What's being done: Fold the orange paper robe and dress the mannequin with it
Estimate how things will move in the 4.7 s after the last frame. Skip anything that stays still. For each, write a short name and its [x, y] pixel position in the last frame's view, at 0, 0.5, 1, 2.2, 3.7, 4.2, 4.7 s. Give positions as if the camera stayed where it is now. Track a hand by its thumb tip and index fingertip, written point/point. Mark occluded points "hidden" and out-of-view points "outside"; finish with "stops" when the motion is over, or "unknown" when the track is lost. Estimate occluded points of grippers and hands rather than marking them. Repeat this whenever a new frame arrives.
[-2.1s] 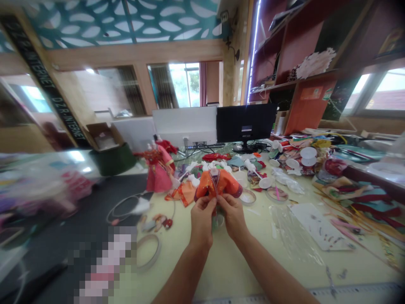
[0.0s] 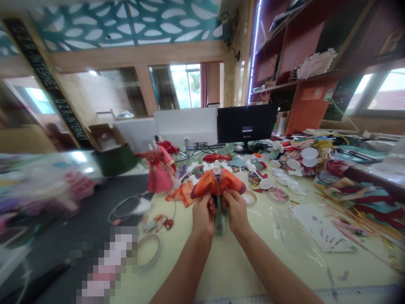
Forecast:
left hand: [212, 190]/[208, 199] [208, 189]/[204, 183] [212, 181]/[213, 167] [192, 208]/[190, 200] [208, 236]/[206, 231] [208, 236]/[206, 231] unknown
right hand: [223, 190]/[224, 195] [238, 187]/[237, 184] [223, 176]/[219, 169] [255, 234]/[249, 223] [372, 296]/[361, 289] [364, 292]/[354, 287] [367, 292]/[356, 288]

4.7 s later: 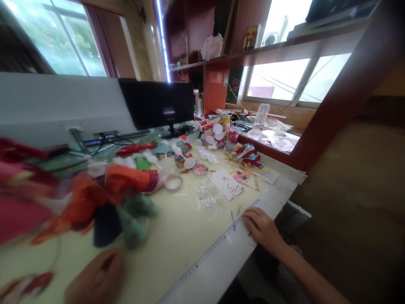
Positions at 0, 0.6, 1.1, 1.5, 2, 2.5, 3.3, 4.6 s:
right hand: [247, 218]/[243, 218] [245, 191]/[242, 191] [238, 186]/[235, 189] [235, 187]/[235, 189] [233, 187]/[236, 188] [233, 187]/[236, 188] [229, 188]/[233, 189] [233, 187]/[237, 188]

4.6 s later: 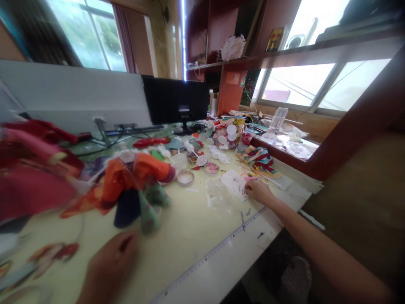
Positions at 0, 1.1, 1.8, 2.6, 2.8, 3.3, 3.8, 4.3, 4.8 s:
left hand: [134, 242]/[134, 238] [133, 243]/[133, 238] [133, 242]/[134, 238] [133, 242]/[134, 237] [134, 242]/[134, 238] [133, 242]/[134, 238] [134, 242]/[134, 238] [134, 242]/[134, 238] [151, 244]/[153, 240]

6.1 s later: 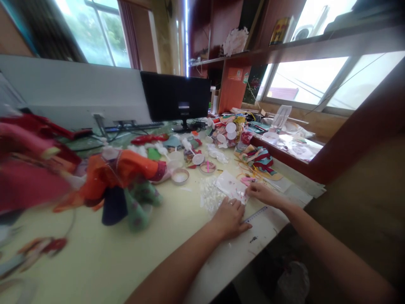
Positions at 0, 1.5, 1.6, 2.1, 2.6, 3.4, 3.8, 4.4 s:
tiny thin ornament chain: [246, 193] [152, 238] [152, 237] [151, 239] [151, 239] [150, 236] [150, 236] [145, 231]
left hand: [252, 227]/[245, 212] [150, 238]/[153, 242] [149, 239]/[152, 243] [148, 239]/[149, 246] [150, 241]/[153, 244] [146, 239]/[153, 233] [146, 238]/[151, 235] [140, 234]/[145, 237]
right hand: [248, 191]/[251, 195] [153, 230]/[156, 233] [153, 229]/[155, 231] [154, 232]/[155, 235] [154, 234]/[156, 240] [155, 236]/[156, 243] [155, 234]/[156, 241] [153, 228]/[153, 235]

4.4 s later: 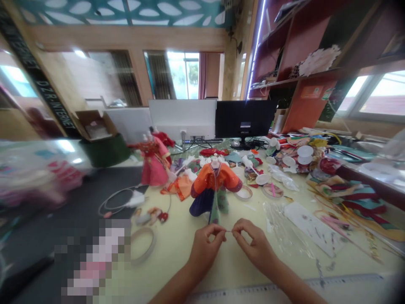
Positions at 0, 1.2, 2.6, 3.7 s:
tiny thin ornament chain: [228, 231] [216, 165] stops
left hand: [224, 231]/[227, 236] [210, 163]/[213, 165] [210, 162]/[214, 162] [211, 162]/[216, 161]
right hand: [236, 231]/[236, 237] [223, 164]/[220, 165] [223, 162]/[218, 163] [224, 167]/[217, 162]

